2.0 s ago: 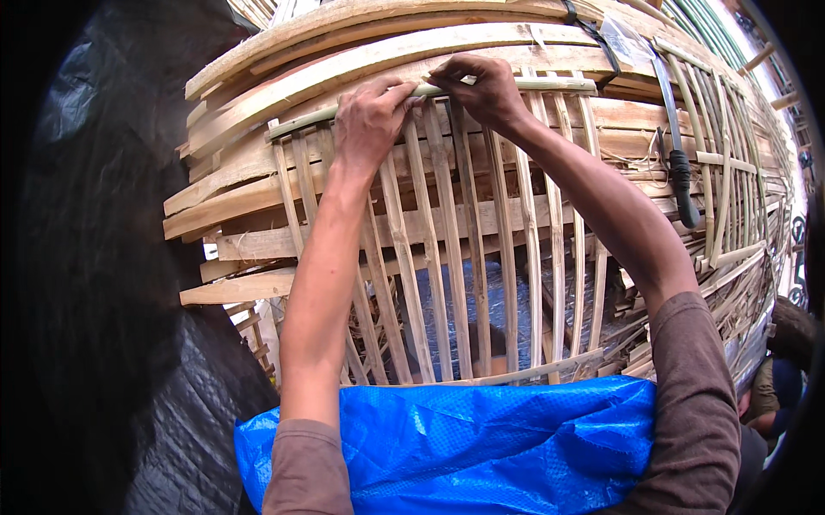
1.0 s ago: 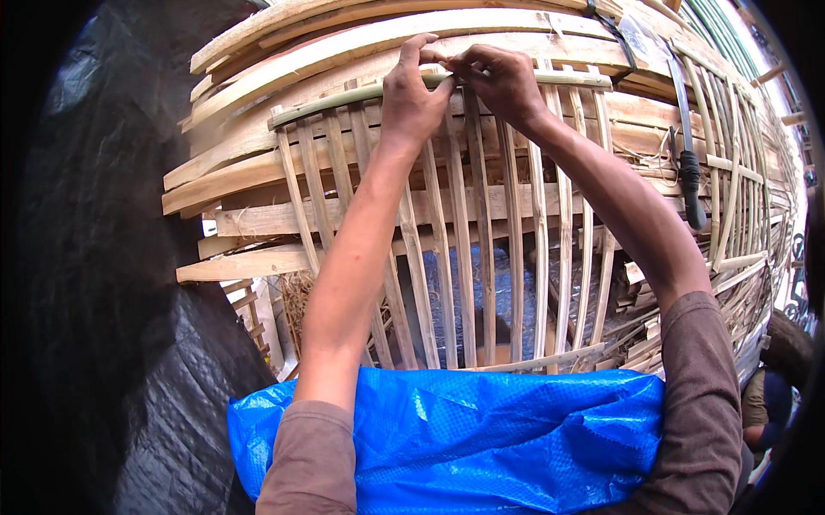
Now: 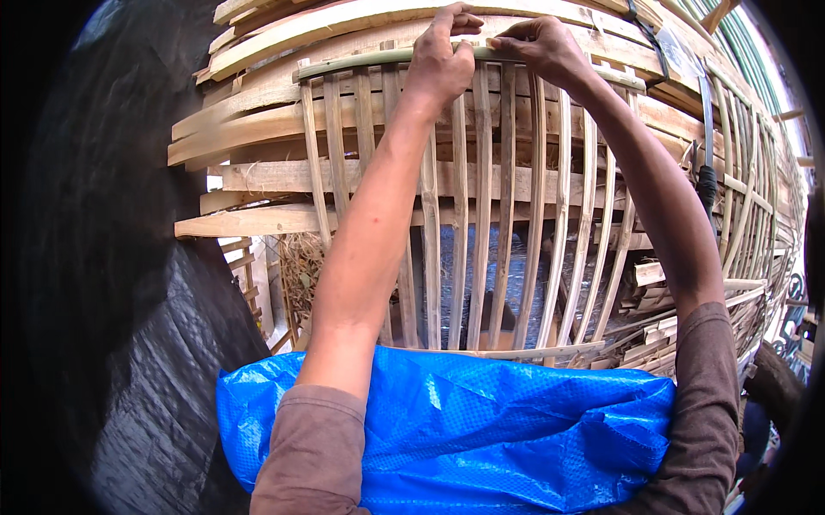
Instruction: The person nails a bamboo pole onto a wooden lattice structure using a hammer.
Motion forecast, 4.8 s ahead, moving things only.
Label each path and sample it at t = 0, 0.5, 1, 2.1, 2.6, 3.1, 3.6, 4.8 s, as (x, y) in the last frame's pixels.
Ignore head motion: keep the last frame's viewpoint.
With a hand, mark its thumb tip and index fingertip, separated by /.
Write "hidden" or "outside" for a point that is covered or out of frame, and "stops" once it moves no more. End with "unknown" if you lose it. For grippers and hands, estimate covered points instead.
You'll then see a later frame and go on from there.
left hand: (462, 40)/(467, 8) (467, 38)/(469, 8) (481, 43)/(480, 11) (493, 37)/outside (499, 44)/(476, 16) (490, 42)/(478, 36) (469, 39)/(456, 34) (493, 44)/(479, 40)
right hand: (493, 43)/(498, 39) (498, 31)/(506, 40) (498, 38)/(505, 32) (497, 38)/(502, 32) (505, 43)/(509, 22) (701, 236)/(708, 228) (616, 364)/(646, 360) (572, 334)/(578, 315)

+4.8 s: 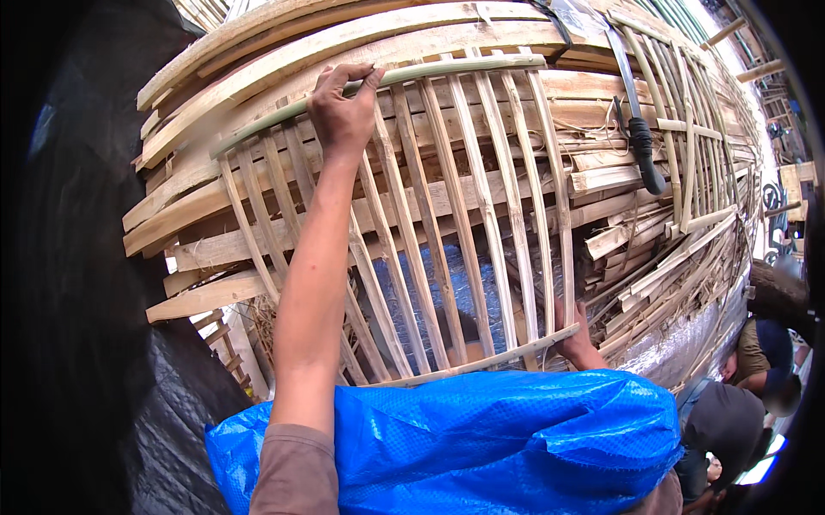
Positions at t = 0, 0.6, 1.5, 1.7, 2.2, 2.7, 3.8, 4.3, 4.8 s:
hammer with wooden handle: hidden (549, 356) (658, 301) (685, 283) (467, 76) (454, 78) (464, 53) (469, 52) (435, 84)
left hand: (381, 70)/(367, 70) (382, 70)/(369, 68) (384, 66)/(372, 65) (389, 66)/(375, 65) (390, 72)/(381, 71) (392, 72)/(382, 71) (390, 70)/(352, 62) stops
right hand: (548, 324)/(548, 304) (568, 367)/(574, 356) (652, 380)/(658, 379) (655, 336)/(659, 332) (493, 153)/(503, 142) (476, 156)/(485, 132) (478, 132)/(490, 110) (474, 130)/(485, 110) (469, 143)/(480, 124)

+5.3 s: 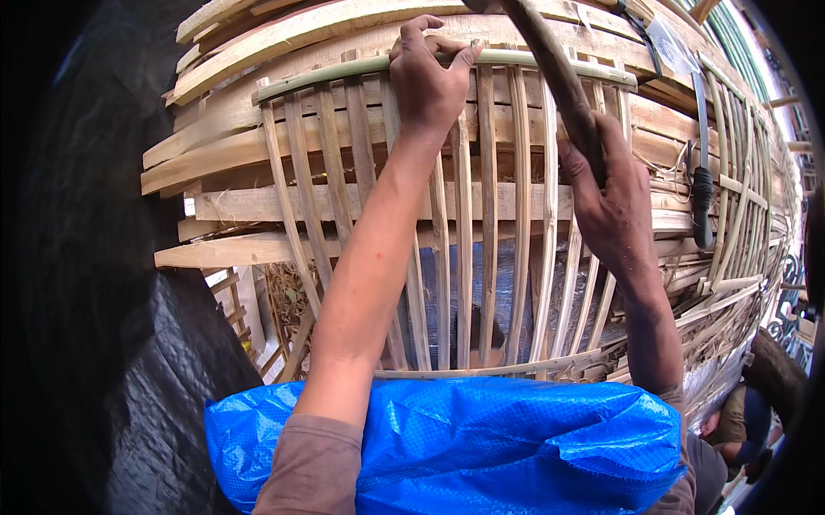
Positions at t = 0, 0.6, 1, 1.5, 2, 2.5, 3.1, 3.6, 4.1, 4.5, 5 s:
hammer with wooden handle: (554, 67) (554, 67) (548, 70) (550, 67) (573, 61) (527, 77) (538, 75) (530, 80) (543, 71) (551, 77) (552, 75)
left hand: (475, 46)/(437, 24) (476, 48)/(435, 24) (476, 50)/(435, 28) (475, 47)/(446, 28) (476, 46)/(442, 32) (474, 42)/(440, 27) (462, 67)/(452, 33) (424, 24)/(402, 46) (429, 19)/(407, 42) (429, 16)/(415, 12) (448, 12)/outside
right hand: (566, 148)/(577, 132) (568, 145)/(578, 122) (564, 145)/(575, 126) (566, 146)/(576, 126) (568, 130)/(576, 113) (552, 144)/(560, 130) (549, 138)/(557, 126) (542, 141)/(550, 131) (549, 138)/(558, 122) (556, 149)/(564, 132) (559, 149)/(565, 133)

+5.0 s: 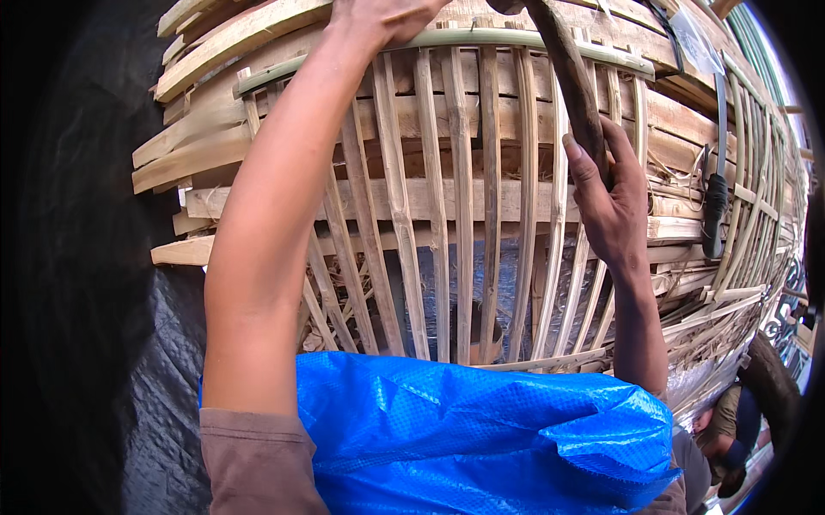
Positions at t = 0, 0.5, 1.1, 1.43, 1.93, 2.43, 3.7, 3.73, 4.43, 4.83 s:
hammer with wooden handle: (567, 64) (539, 70) (556, 37) (537, 56) (526, 56) (559, 33) (638, 102) (637, 116) (599, 147) (584, 121)
left hand: outside outside outside outside outside outside outside/(417, 16) outside/(421, 20) outside/(423, 2) outside
right hand: (571, 148)/(579, 129) (561, 158)/(577, 125) (576, 134)/(589, 91) (565, 146)/(582, 100) (557, 142)/(570, 91) (579, 134)/(595, 84) (619, 191)/(632, 152) (621, 197)/(634, 158) (597, 213)/(611, 169) (576, 170)/(595, 119)

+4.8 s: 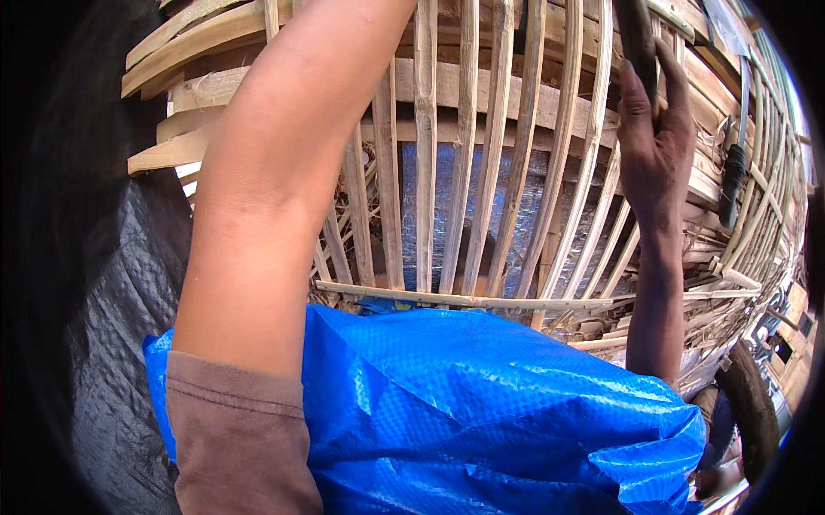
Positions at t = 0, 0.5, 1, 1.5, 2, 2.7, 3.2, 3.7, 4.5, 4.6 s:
bamboo slat lattice panel: (467, 118) (479, 116) (469, 121) (468, 121) (472, 117) (521, 102) (511, 133) (486, 125) (413, 24) outside
hammer with wooden handle: (635, 36) (596, 25) (597, 24) (635, 15) (648, 18) hidden (790, 160) (790, 169) (789, 192) (791, 196)
right hand: (626, 76)/(643, 41) (607, 68)/(623, 22) (613, 64)/(632, 30) (639, 42)/(663, 5) (638, 56)/(659, 25) (766, 199)/(778, 162) (762, 219)/(774, 188) (757, 226)/(771, 195) (764, 245)/(771, 212) (765, 249)/(771, 217)

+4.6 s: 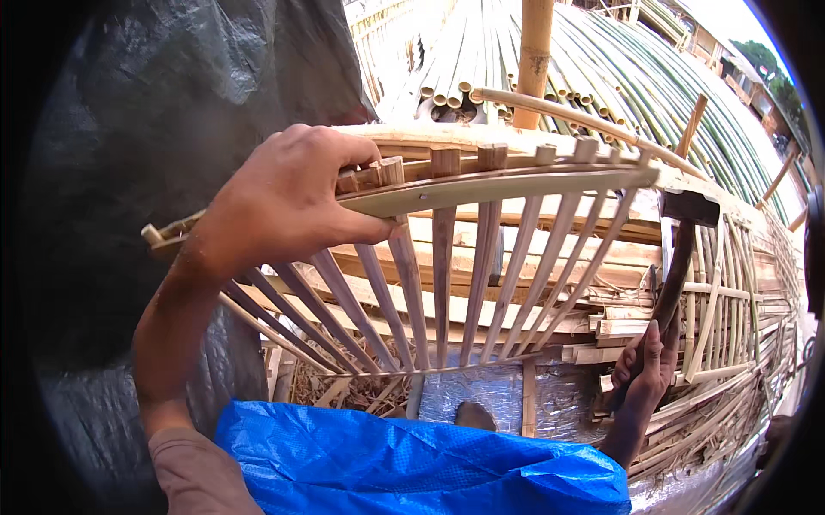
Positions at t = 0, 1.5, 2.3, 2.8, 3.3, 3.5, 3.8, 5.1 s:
bamboo slat lattice panel: (410, 278) (449, 197) (459, 201) (471, 178) (464, 189) (467, 186) (472, 184) (475, 185)
hammer with wooden handle: (675, 277) (703, 319) (640, 318) (636, 320) (618, 322) (618, 319) (634, 319) (622, 352)
left hand: (392, 230)/(368, 187) (414, 260)/(416, 248) (441, 270)/(449, 264) (457, 247)/(474, 237) (444, 257)/(464, 246) (455, 254)/(466, 248) (471, 271)/(475, 256) (361, 192)/(357, 208)
right hand: (659, 328)/(674, 305) (677, 361)/(689, 344) (619, 360)/(639, 341) (613, 364)/(635, 345) (598, 363)/(620, 346) (596, 359)/(622, 340) (620, 357)/(640, 337) (587, 231)/(598, 232)

